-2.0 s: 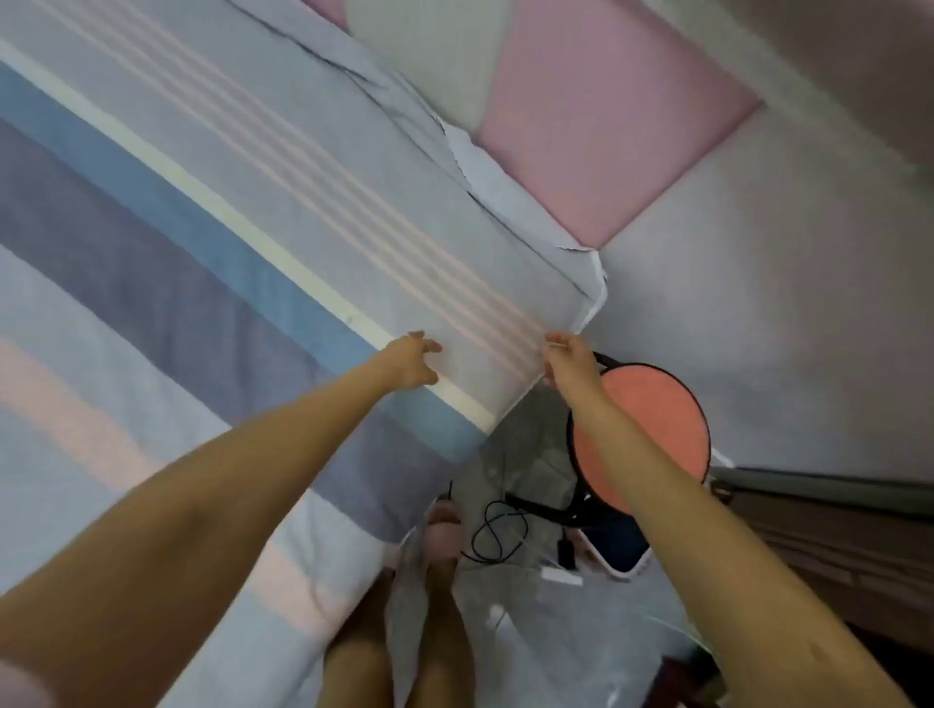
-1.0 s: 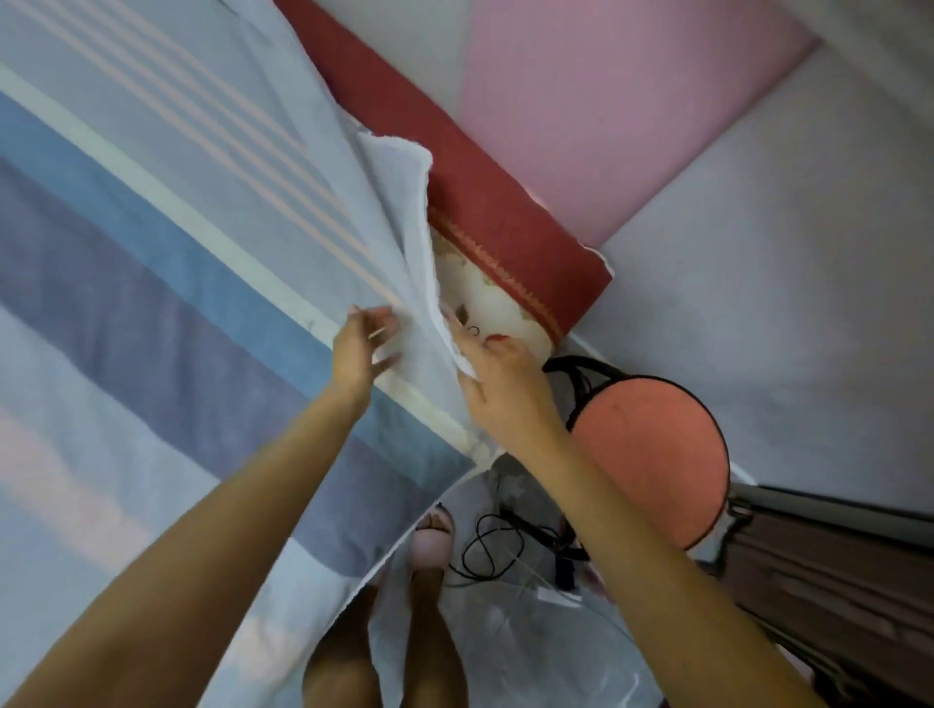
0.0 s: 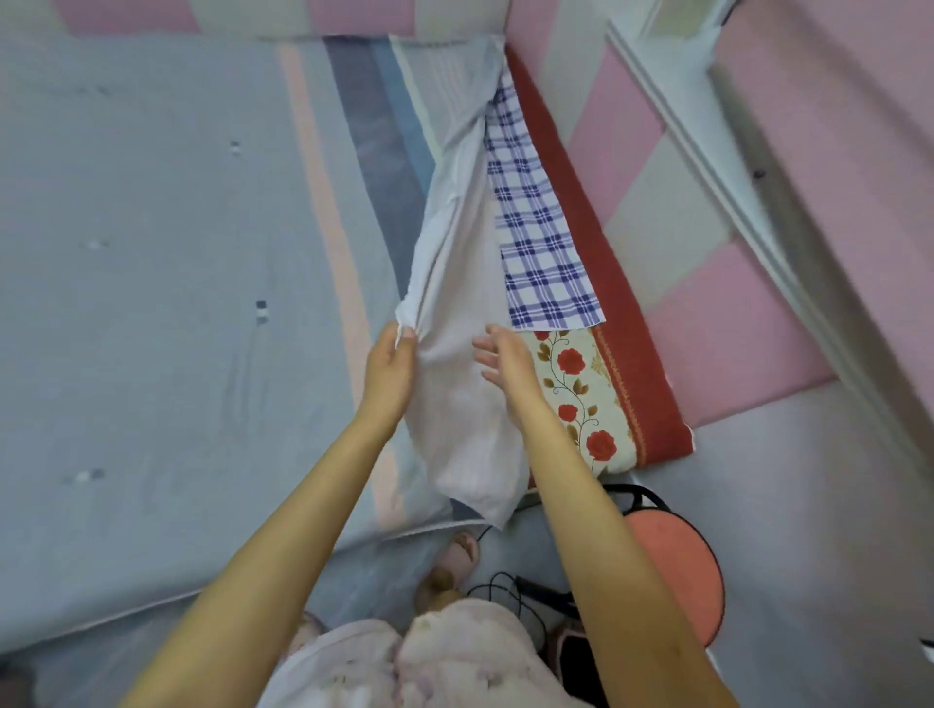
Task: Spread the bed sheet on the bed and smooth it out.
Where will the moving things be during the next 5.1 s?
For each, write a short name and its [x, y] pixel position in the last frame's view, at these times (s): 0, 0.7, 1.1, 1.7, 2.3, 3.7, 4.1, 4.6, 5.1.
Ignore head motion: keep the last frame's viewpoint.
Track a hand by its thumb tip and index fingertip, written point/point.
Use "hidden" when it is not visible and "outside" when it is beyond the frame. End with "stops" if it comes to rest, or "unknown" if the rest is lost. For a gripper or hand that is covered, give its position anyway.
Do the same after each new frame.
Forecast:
striped grey-blue bed sheet: [233, 292] outside outside outside outside outside outside outside outside
left hand: [409, 327]/[427, 324] [91, 530]/[116, 537] outside outside outside outside outside outside outside
right hand: [487, 337]/[478, 330] [237, 426]/[238, 401] outside outside outside outside outside outside outside

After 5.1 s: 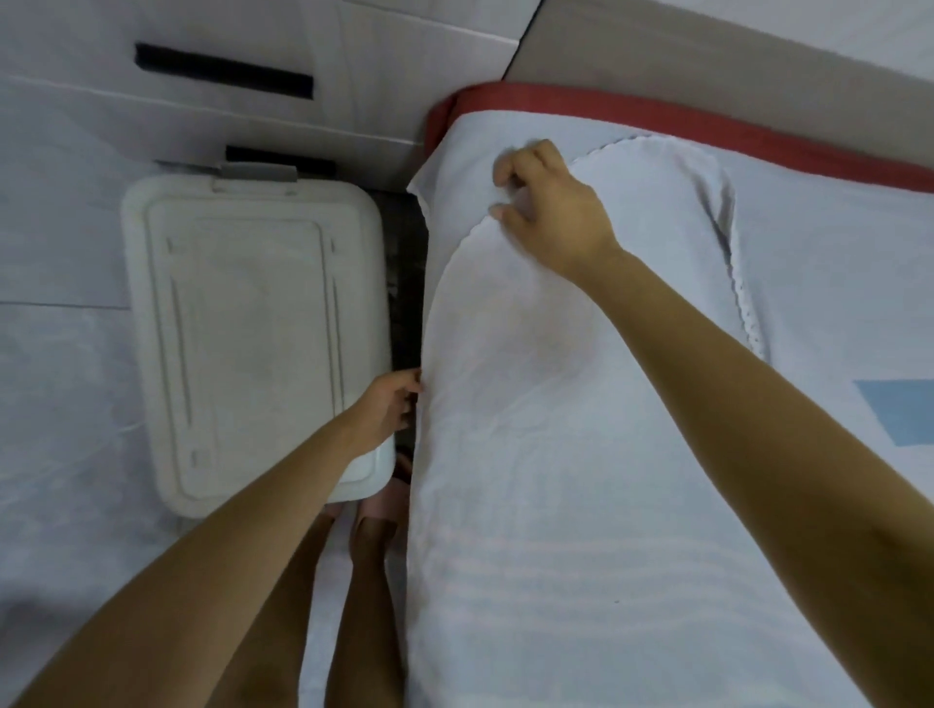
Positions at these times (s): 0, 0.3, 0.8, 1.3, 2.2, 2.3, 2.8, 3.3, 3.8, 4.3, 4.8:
striped grey-blue bed sheet: [613, 423] [592, 419] [579, 430] [558, 460] [560, 457] [563, 459] [571, 503] [555, 540] [579, 528] [716, 571] [738, 510]
left hand: [430, 391]/[447, 384] [412, 400]/[431, 390] [384, 411]/[382, 406] [344, 376]/[350, 376] [396, 412]/[400, 395] [403, 448]/[406, 426] [378, 476]/[379, 462] [359, 506]/[370, 501] [345, 531]/[330, 536] [449, 466]/[467, 421] [663, 318]/[717, 248]
right hand: [497, 206]/[504, 179] [480, 234]/[479, 212] [437, 286]/[430, 278] [399, 265]/[392, 267] [395, 263]/[389, 257] [393, 275]/[387, 268] [429, 353]/[428, 316] [388, 397]/[350, 350] [382, 392]/[367, 382] [613, 481]/[626, 427] [824, 489]/[848, 474]

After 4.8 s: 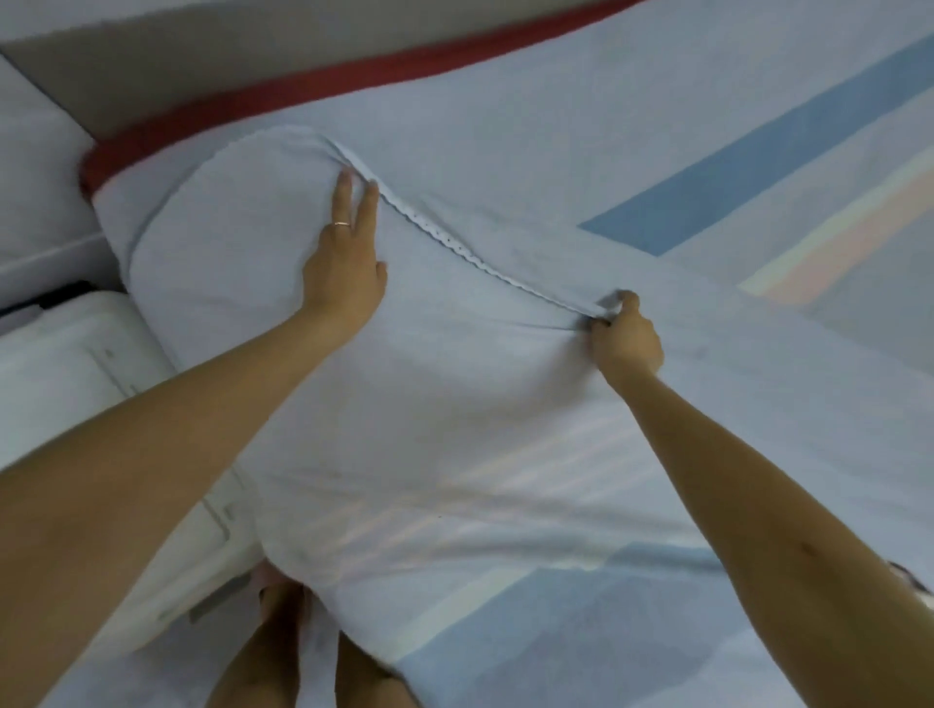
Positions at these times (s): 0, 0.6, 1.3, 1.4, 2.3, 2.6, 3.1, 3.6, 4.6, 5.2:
striped grey-blue bed sheet: [540, 380] [515, 277] [482, 255] [475, 260] [476, 237] [477, 240] [508, 288] [524, 375] [525, 330] [512, 344]
left hand: [376, 261]/[367, 181] [333, 140]/[327, 131] [307, 113]/[298, 124] [307, 115]/[299, 126] [301, 117]/[296, 121] [303, 117]/[296, 122] [300, 108]/[296, 107] [409, 493]/[432, 445] [333, 251]/[306, 171] [347, 273]/[311, 171]
right hand: [609, 321]/[628, 296] [608, 58]/[611, 62] [524, 33]/[525, 47] [529, 41]/[522, 46] [541, 51]/[534, 50] [541, 57]/[542, 24] [604, 253]/[636, 238] [580, 413]/[621, 396] [356, 239]/[370, 185] [389, 295]/[427, 263]

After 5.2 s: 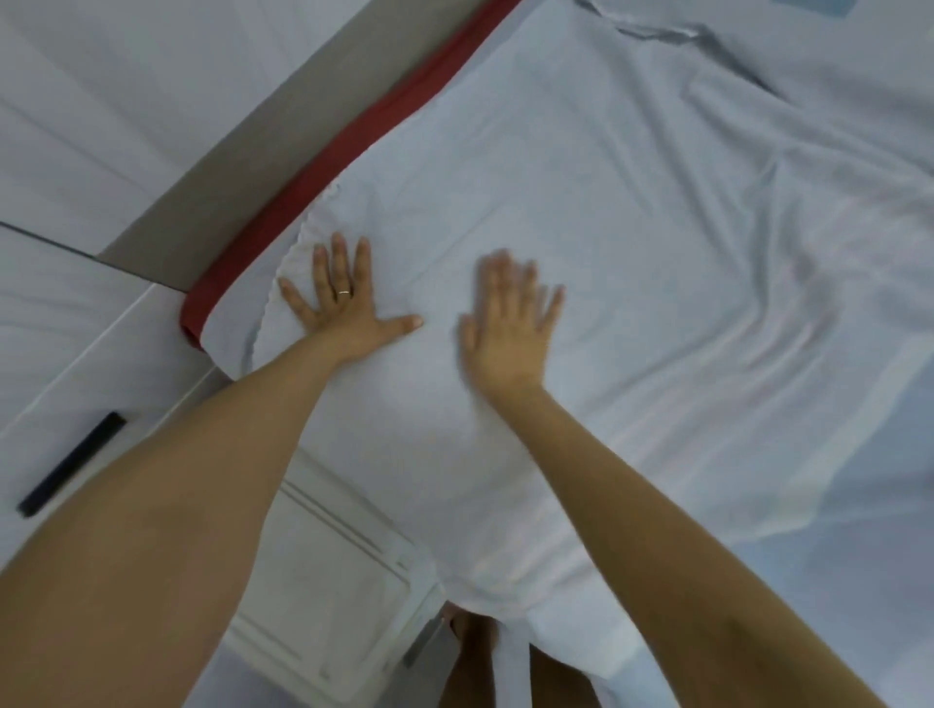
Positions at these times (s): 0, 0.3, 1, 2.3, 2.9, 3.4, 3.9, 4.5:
striped grey-blue bed sheet: [613, 321] [588, 345] [746, 530] outside outside [928, 682] outside outside
left hand: [424, 316]/[357, 237] [414, 318]/[348, 244] [649, 655]/[629, 592] outside outside outside outside outside
right hand: [471, 322]/[494, 276] [619, 414]/[654, 370] [894, 657]/outside outside outside outside outside outside

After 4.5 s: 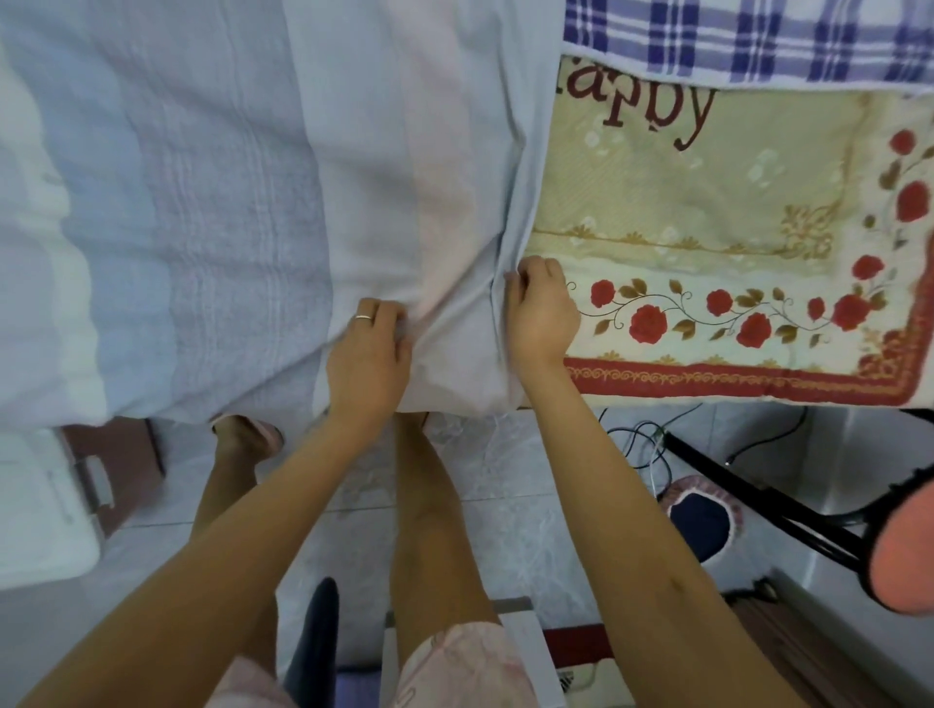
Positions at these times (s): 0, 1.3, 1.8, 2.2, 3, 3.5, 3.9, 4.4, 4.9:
striped grey-blue bed sheet: [277, 204] [298, 216] [304, 232] [327, 255] [343, 286] [340, 294] [336, 311] [344, 320] [341, 322]
left hand: [398, 337]/[396, 319] [418, 361]/[411, 336] [429, 416]/[418, 384] [438, 380]/[429, 382] [484, 422]/[477, 420] [415, 455]/[432, 432] [415, 508]/[433, 457] [437, 517]/[458, 504] [449, 514]/[479, 490]
right hand: [517, 273]/[519, 280] [581, 266]/[576, 269] [507, 388]/[523, 381] [503, 398]/[511, 398] [542, 410]/[542, 415] [538, 454]/[527, 453] [522, 459]/[544, 442] [509, 531]/[501, 494] [542, 510]/[523, 496]

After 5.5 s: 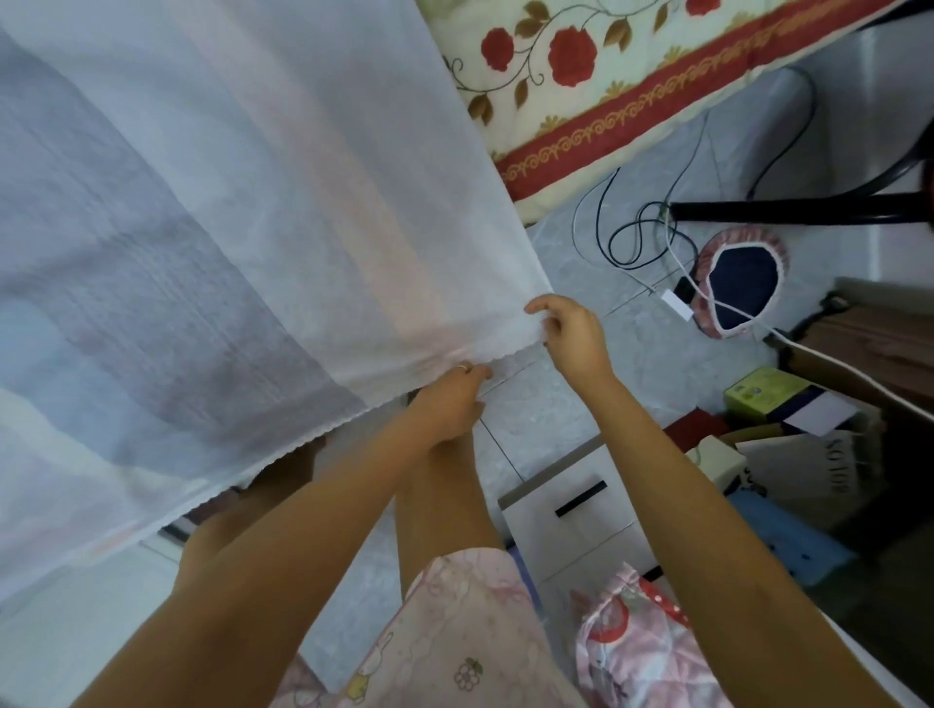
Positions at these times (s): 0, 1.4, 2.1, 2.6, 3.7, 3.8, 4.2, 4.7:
striped grey-blue bed sheet: [233, 255] outside outside outside outside outside outside outside
left hand: [473, 399]/[485, 372] [4, 296]/outside [7, 314]/outside [21, 312]/outside outside outside outside outside
right hand: [557, 324]/[533, 310] outside outside outside outside outside outside outside

